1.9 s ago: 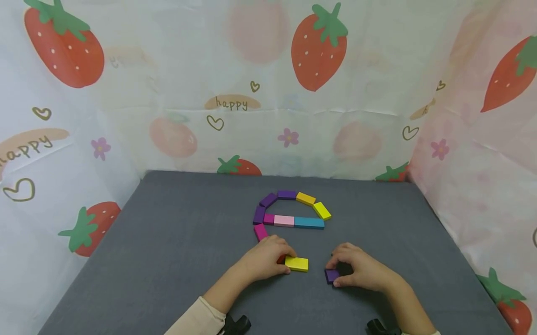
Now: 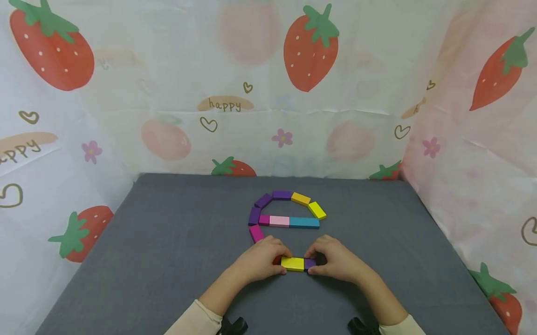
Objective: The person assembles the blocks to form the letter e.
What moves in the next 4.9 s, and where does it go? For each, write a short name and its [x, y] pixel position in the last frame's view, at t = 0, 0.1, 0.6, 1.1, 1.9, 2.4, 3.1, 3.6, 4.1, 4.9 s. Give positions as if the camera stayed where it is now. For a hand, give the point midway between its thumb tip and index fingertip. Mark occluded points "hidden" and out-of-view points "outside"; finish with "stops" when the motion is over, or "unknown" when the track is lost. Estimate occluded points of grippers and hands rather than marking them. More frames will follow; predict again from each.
small red square block: hidden hidden hidden hidden [357, 274] [357, 274] [357, 274] [357, 274] [358, 272] [350, 265]
right hand: [299, 258] [299, 259] [299, 259] [298, 259] [314, 251] [328, 252] [339, 259] [343, 263] [344, 265] [337, 259]

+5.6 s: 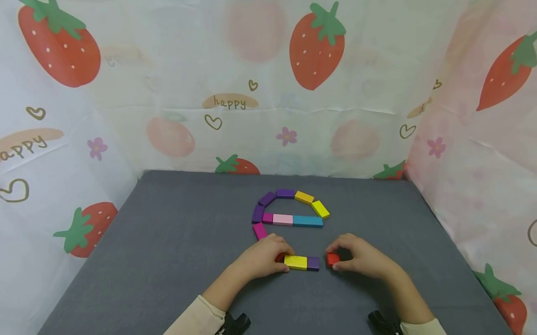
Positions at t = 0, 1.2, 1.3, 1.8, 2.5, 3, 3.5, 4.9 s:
left hand: [287, 256] [286, 256] [286, 256] [286, 256] [287, 256] [287, 257] [286, 257] [272, 244]
right hand: [320, 254] [312, 258] [312, 258] [311, 258] [311, 259] [310, 258] [310, 258] [314, 242]

